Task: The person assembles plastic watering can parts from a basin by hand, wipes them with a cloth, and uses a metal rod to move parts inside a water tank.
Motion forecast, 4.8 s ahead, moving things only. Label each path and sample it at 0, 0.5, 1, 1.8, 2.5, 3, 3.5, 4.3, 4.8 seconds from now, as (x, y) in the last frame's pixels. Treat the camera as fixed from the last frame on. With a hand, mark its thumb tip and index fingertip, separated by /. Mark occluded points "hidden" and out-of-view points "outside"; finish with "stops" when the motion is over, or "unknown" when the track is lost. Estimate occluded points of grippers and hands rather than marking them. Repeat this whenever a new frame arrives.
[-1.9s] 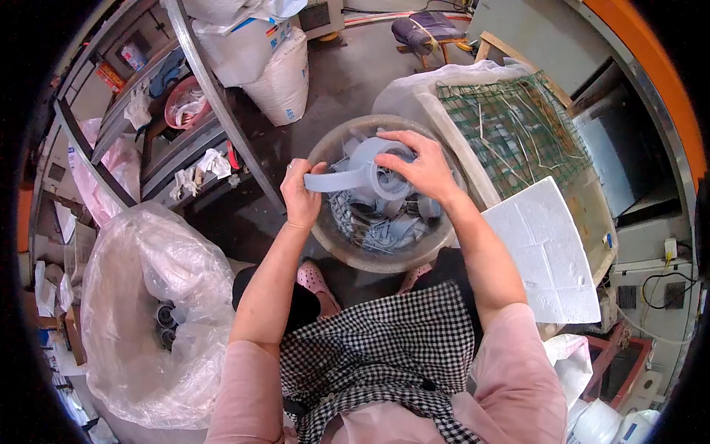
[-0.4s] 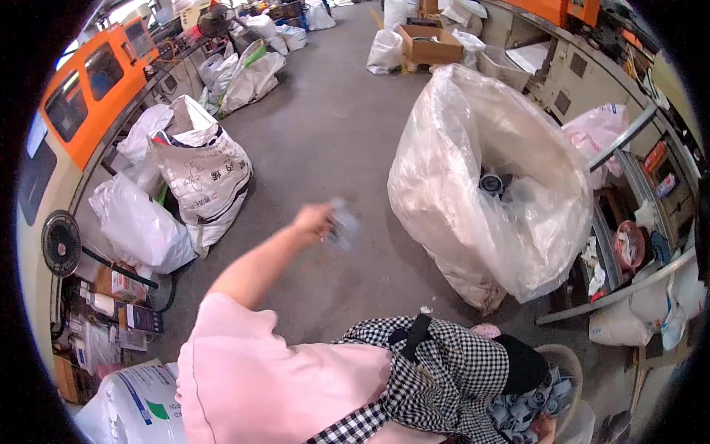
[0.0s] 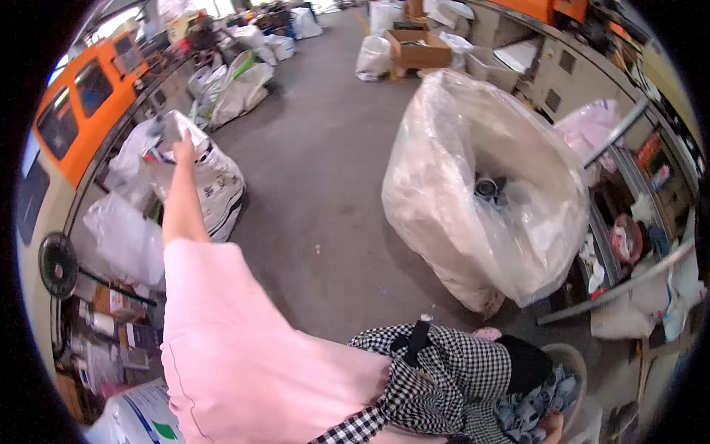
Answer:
grey plastic collar with handle: hidden hidden (529, 407) (575, 408) (568, 405) (585, 391) (591, 402) (599, 400) (598, 398)
grey plastic collar with handle: hidden hidden hidden hidden hidden (510, 414) (563, 425) (562, 427) (567, 422)
left hand: (188, 128)/(185, 138) (578, 337)/(584, 335) (589, 364)/(592, 360) (581, 386)/(586, 384) (578, 386)/(583, 382) (589, 377)/(579, 375) (590, 389)/(589, 384) (600, 388)/(595, 387) (592, 395)/(589, 387)
right hand: (551, 385)/(553, 386) (532, 411)/(538, 412) (521, 411)/(529, 405) (576, 415)/(575, 410) (567, 415)/(570, 409) (503, 415)/(509, 410) (564, 436)/(571, 421) (570, 432)/(572, 421) (562, 427)/(565, 421)

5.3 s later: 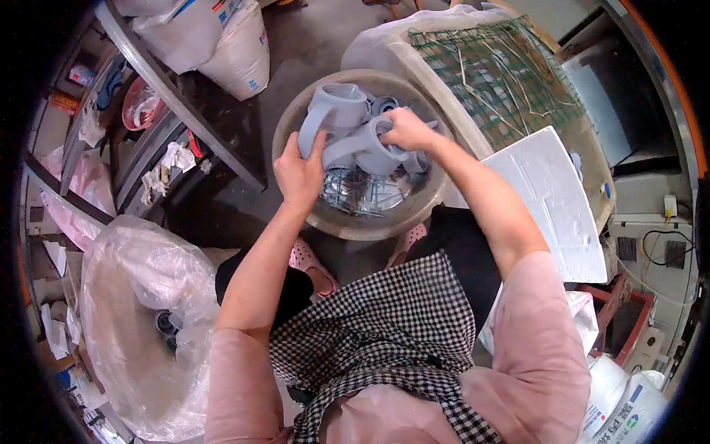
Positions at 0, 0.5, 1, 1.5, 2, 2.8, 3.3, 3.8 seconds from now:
grey plastic collar with handle: (334, 109) (327, 87) (322, 92) (364, 105) (363, 122) (375, 126) (377, 127) (384, 123)
grey plastic collar with handle: (373, 147) (377, 127) (605, 134) (541, 199) (524, 182) hidden hidden hidden
long metal rod: hidden hidden (531, 146) (531, 146) (531, 146) (531, 146) (531, 146) (530, 163)
left hand: (323, 132)/(310, 139) (307, 125)/(302, 124) (295, 119)/(296, 125) (340, 118)/(336, 126) (342, 134)/(339, 140) (351, 135)/(349, 137) (359, 141)/(353, 142) (364, 142)/(358, 142)
right hand: (377, 145)/(372, 133) (392, 128)/(382, 115) (621, 148)/(615, 149) (550, 208)/(553, 206) (526, 182)/(531, 189) (503, 174)/(502, 174) (534, 187)/(535, 182) (545, 225)/(549, 217)

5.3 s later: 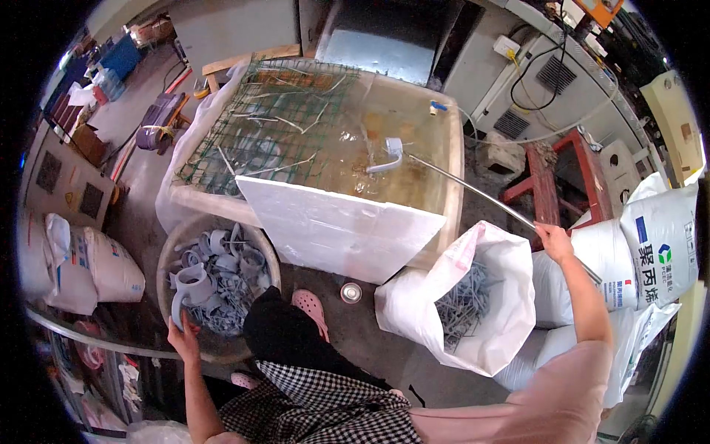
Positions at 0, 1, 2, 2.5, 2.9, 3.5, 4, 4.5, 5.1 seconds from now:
long metal rod: (505, 208) (417, 163) (387, 175) (401, 188) (380, 186) (368, 193) (349, 194) (392, 190) (368, 172)
right hand: (539, 229)/(537, 225) (450, 174)/(449, 172) (427, 185)/(429, 184) (457, 197)/(457, 194) (431, 195)/(432, 195) (405, 196)/(406, 195) (370, 196)/(372, 195) (454, 208)/(456, 207) (416, 186)/(418, 184)

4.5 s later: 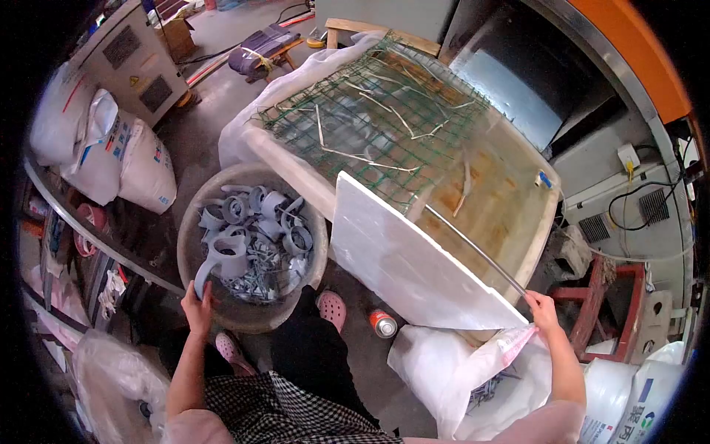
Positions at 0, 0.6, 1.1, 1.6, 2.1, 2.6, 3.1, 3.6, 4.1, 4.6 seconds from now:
grey plastic collar with handle: (225, 256) (228, 252) (238, 244) (224, 249) (221, 253) (221, 247) (218, 248) (223, 250) (220, 252) (228, 251)
long metal rod: (477, 250) (463, 217) (441, 195) (441, 182) (445, 193) (435, 189) (442, 182) (440, 186) (453, 195) (447, 194)
left hand: (206, 282)/(205, 285) (211, 278)/(211, 282) (217, 270)/(216, 274) (203, 275)/(204, 278) (203, 281)/(202, 279) (202, 275)/(202, 277) (200, 276)/(201, 279) (204, 277)/(204, 278) (199, 278)/(199, 283) (209, 278)/(207, 282)
right hand: (525, 300)/(525, 298) (503, 260)/(504, 257) (465, 224)/(465, 224) (476, 231)/(477, 230) (473, 228)/(473, 226) (455, 213)/(455, 213) (469, 211)/(470, 209) (463, 216)/(464, 212) (490, 233)/(490, 226) (485, 236)/(485, 228)

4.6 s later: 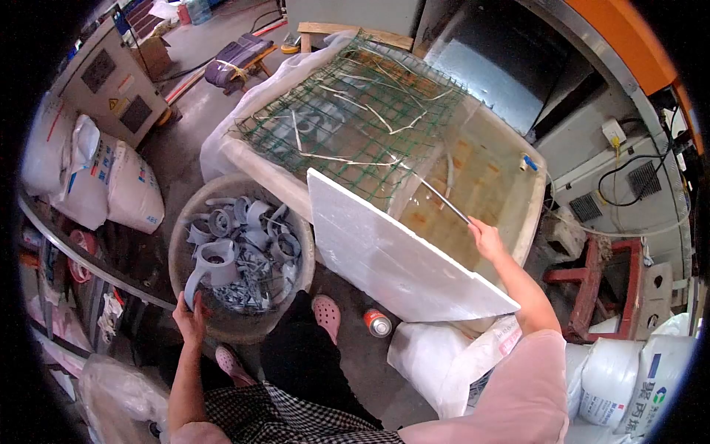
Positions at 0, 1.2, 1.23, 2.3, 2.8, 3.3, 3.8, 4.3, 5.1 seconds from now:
grey plastic collar with handle: (214, 264) (208, 265) (210, 265) (197, 260) (187, 267) (171, 271) (175, 267) (164, 290) (143, 272)
long metal rod: (428, 186) (421, 157) (420, 155) (472, 202) (543, 282) (547, 264) (529, 298) (509, 329) (509, 329)
left hand: (198, 293)/(197, 296) (194, 293)/(193, 295) (195, 293)/(194, 295) (183, 290)/(184, 293) (175, 297)/(175, 301) (161, 301)/(165, 305) (166, 294)/(166, 292) (152, 312)/(146, 306) (140, 287)/(144, 294)
right hand: (471, 225)/(471, 217) (458, 206)/(458, 202) (456, 203)/(456, 200) (507, 239)/(509, 229) (585, 331)/(589, 323) (591, 326)/(594, 316) (497, 268)/(496, 256) (567, 185)/(573, 174) (281, 219)/(282, 203)

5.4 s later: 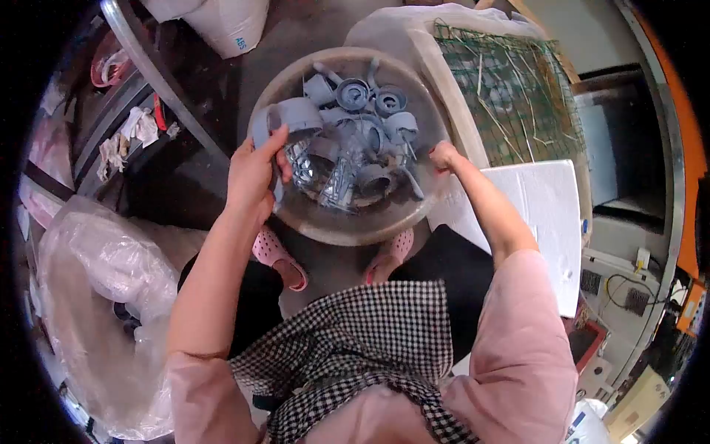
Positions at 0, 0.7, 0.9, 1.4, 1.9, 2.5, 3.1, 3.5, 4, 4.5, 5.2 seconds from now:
grey plastic collar with handle: (288, 120) (266, 132) (275, 127) (280, 137) (260, 117) (270, 113) (260, 91) (278, 99) (256, 86) (70, 370) hidden
grey plastic collar with handle: (377, 180) (354, 149) (318, 167) (361, 262) (367, 280) (420, 196) (438, 258) (428, 237) (407, 194) (96, 323) hidden
grey plastic collar with handle: hidden hidden hidden hidden hidden hidden hidden hidden hidden (339, 127) (391, 106)
left hand: (286, 126)/(282, 137) (276, 117)/(285, 131) (294, 116)/(308, 120) (346, 148)/(331, 127) (332, 140)/(324, 130) (304, 140)/(308, 138) (312, 135)/(299, 134) (331, 138)/(313, 142) (304, 115)/(290, 124) (83, 366)/(92, 375) (349, 160)/(327, 149)
right hand: (425, 168)/(428, 167) (376, 141)/(371, 151) (382, 129)/(357, 138) (332, 194)/(325, 153) (339, 225)/(326, 157) (406, 115)/(411, 101) (403, 161)/(401, 115) (413, 137)/(411, 120) (414, 120)/(396, 93) (324, 157)/(325, 140) (434, 83)/(406, 78)

